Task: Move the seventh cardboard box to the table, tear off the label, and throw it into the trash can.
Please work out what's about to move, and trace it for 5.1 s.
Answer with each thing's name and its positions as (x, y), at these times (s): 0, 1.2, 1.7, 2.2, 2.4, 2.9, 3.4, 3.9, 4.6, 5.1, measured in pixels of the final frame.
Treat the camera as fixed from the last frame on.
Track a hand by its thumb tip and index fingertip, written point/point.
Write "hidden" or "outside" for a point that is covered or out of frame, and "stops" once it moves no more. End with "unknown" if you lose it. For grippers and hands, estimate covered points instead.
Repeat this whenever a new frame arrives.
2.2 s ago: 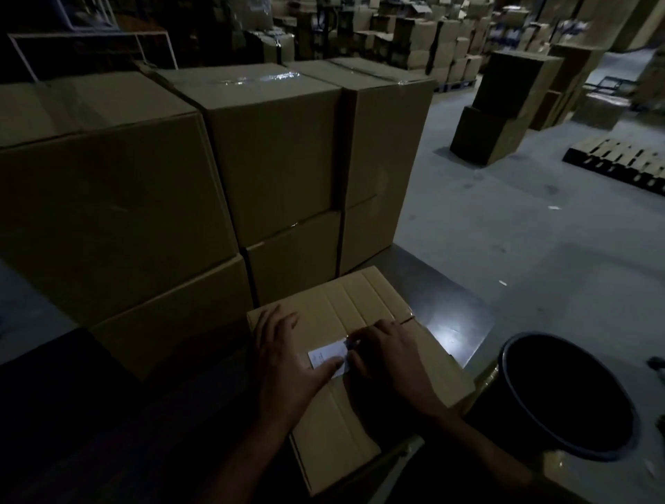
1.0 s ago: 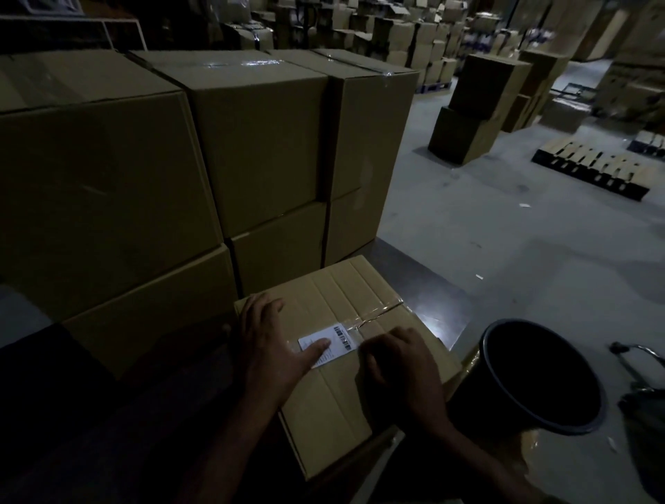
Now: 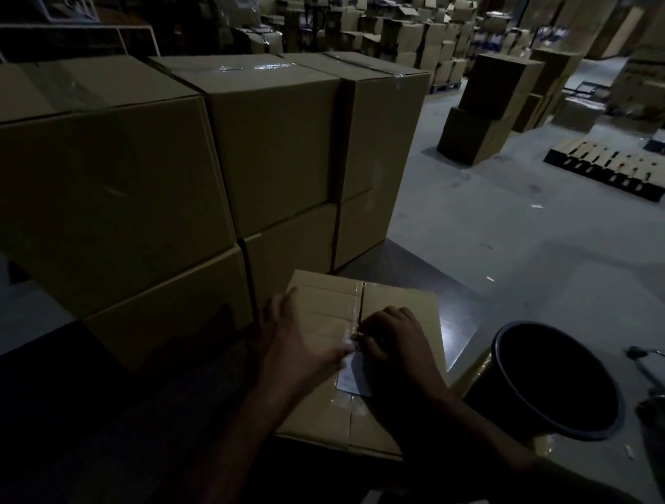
taped cardboard box: (359, 379) (357, 381) (341, 374) (349, 370) (347, 369) (347, 369) (348, 372) (343, 372) (337, 373) (337, 373)
white barcode label: (355, 371) (355, 369) (350, 359) (354, 349) (353, 350) (353, 350) (357, 349) stops
left hand: (356, 342)/(295, 282) (359, 344)/(305, 292) (317, 348)/(279, 302) (343, 332)/(289, 290) (351, 330)/(301, 291) (348, 329)/(301, 292) (345, 323)/(289, 282) (303, 330)/(246, 300) (355, 321)/(296, 279) (354, 325)/(298, 284)
right hand: (359, 333)/(358, 329) (370, 342)/(367, 333) (398, 354)/(396, 334) (366, 332)/(361, 327) (363, 330)/(355, 322) (365, 332)/(364, 328) (387, 358)/(397, 354) (396, 331)/(392, 326) (367, 333)/(373, 329) (372, 336)/(378, 330)

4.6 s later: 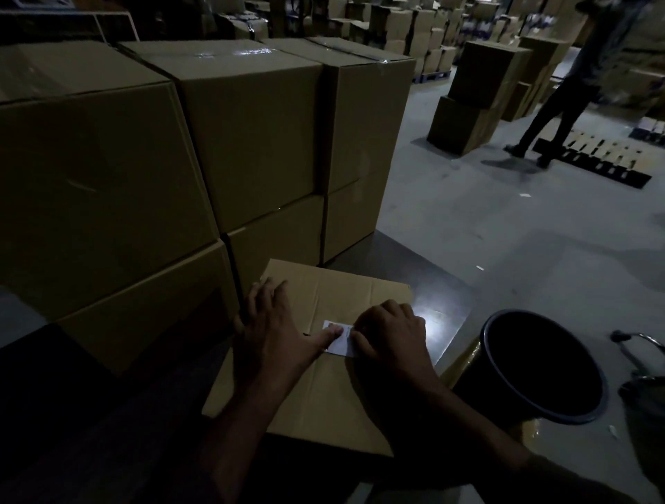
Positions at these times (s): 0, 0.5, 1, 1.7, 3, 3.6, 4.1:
white barcode label: (347, 340) (347, 340) (347, 340) (347, 340) (344, 338) (343, 342) (368, 326)
left hand: (341, 315)/(281, 273) (340, 318)/(283, 279) (340, 318)/(285, 278) (339, 318)/(285, 278) (317, 307)/(289, 284) (309, 308)/(291, 287) (308, 308)/(290, 288)
right hand: (354, 327)/(360, 322) (359, 329)/(365, 323) (362, 332)/(376, 325) (366, 334)/(378, 323) (360, 311)/(376, 322) (352, 329)/(354, 319) (388, 318)/(382, 323)

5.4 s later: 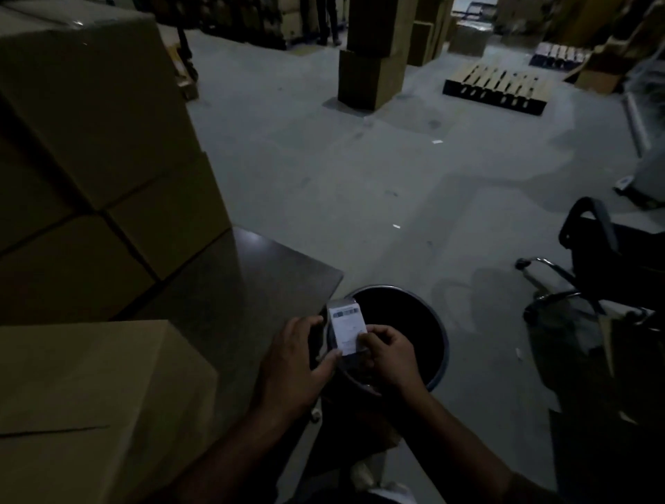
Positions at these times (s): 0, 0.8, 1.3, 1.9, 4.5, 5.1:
taped cardboard box: (93, 410) (93, 410) (93, 410) (93, 410) hidden outside
white barcode label: (348, 326) (379, 373) hidden hidden hidden hidden
left hand: (339, 346)/(321, 316) (355, 333)/(339, 310) (134, 368)/(97, 353) (15, 474)/outside unknown
right hand: (361, 335)/(358, 331) (376, 346)/(375, 342) (144, 373)/(138, 377) outside unknown

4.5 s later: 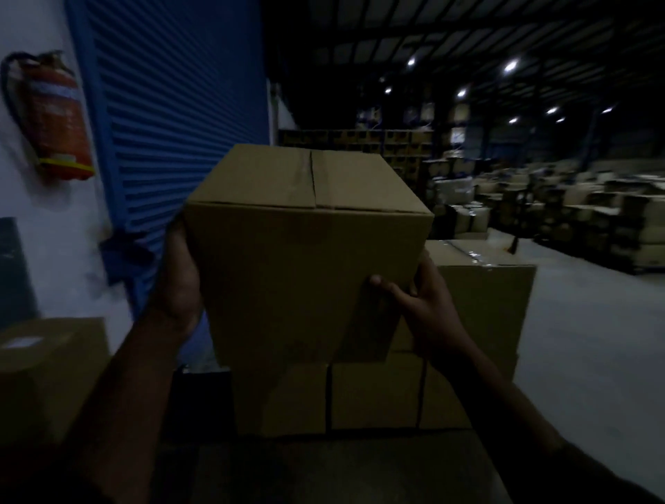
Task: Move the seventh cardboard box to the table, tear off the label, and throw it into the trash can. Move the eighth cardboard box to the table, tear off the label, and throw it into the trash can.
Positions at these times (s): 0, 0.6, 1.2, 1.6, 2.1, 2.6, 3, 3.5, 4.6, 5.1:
taped cardboard box: (310, 260) (458, 208) (488, 205) (484, 214) (464, 223) stops
taped cardboard box: (47, 376) (47, 376) (47, 376) (47, 376) (47, 376) (47, 376) (47, 376) (47, 376) (47, 376) (64, 381)
left hand: (175, 214)/(222, 195) (388, 158)/(414, 159) (464, 165)/(447, 160) (456, 181)/(444, 175) (463, 194)/(434, 183) (398, 228)/(372, 206) (257, 271)/(235, 253) (13, 369)/outside outside outside
right hand: (376, 276)/(392, 233) (519, 196)/(539, 171) (546, 174)/(552, 164) (531, 191)/(543, 186) (519, 204)/(544, 195) (399, 233)/(408, 217) (268, 270)/(277, 253) (65, 349)/(81, 327) (8, 361)/(31, 348) (26, 358)/(67, 353)

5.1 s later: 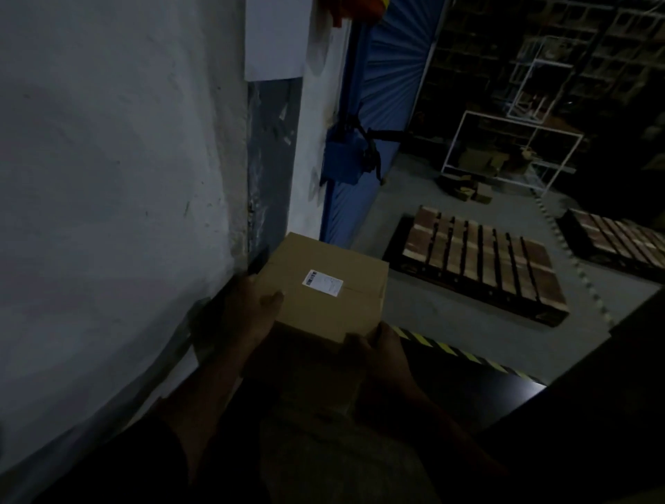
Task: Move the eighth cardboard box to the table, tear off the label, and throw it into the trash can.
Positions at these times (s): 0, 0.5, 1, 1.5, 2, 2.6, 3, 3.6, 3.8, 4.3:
taped cardboard box: (317, 317) (324, 365) (445, 473) outside outside outside outside stops
white barcode label: (323, 283) (332, 333) (476, 447) outside outside outside outside stops
left hand: (286, 287)/(260, 277) (294, 341)/(255, 334) (421, 456)/(355, 423) outside outside outside outside outside outside outside
right hand: (350, 327)/(369, 316) (372, 387)/(390, 364) outside/(564, 497) outside outside outside outside outside outside outside

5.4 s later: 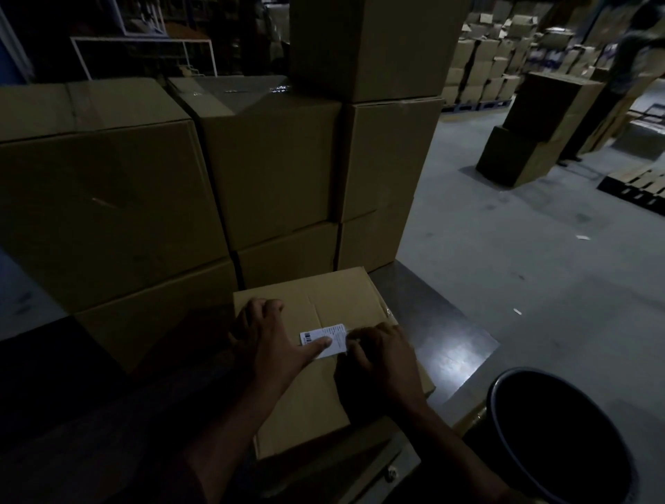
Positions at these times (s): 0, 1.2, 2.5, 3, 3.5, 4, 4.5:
taped cardboard box: (327, 371) (330, 368) (329, 376) (328, 379) (326, 386) stops
left hand: (329, 334)/(282, 304) (310, 315)/(268, 280) (334, 343)/(268, 297) (293, 340)/(260, 330) (298, 372)/(252, 340) (320, 341)/(274, 306) (314, 344)/(273, 306)
right hand: (349, 336)/(349, 335) (370, 383)/(383, 390) (347, 336)/(346, 330) (377, 359)/(390, 354) (340, 328)/(344, 318) (328, 350)/(328, 332) (337, 352)/(335, 355)

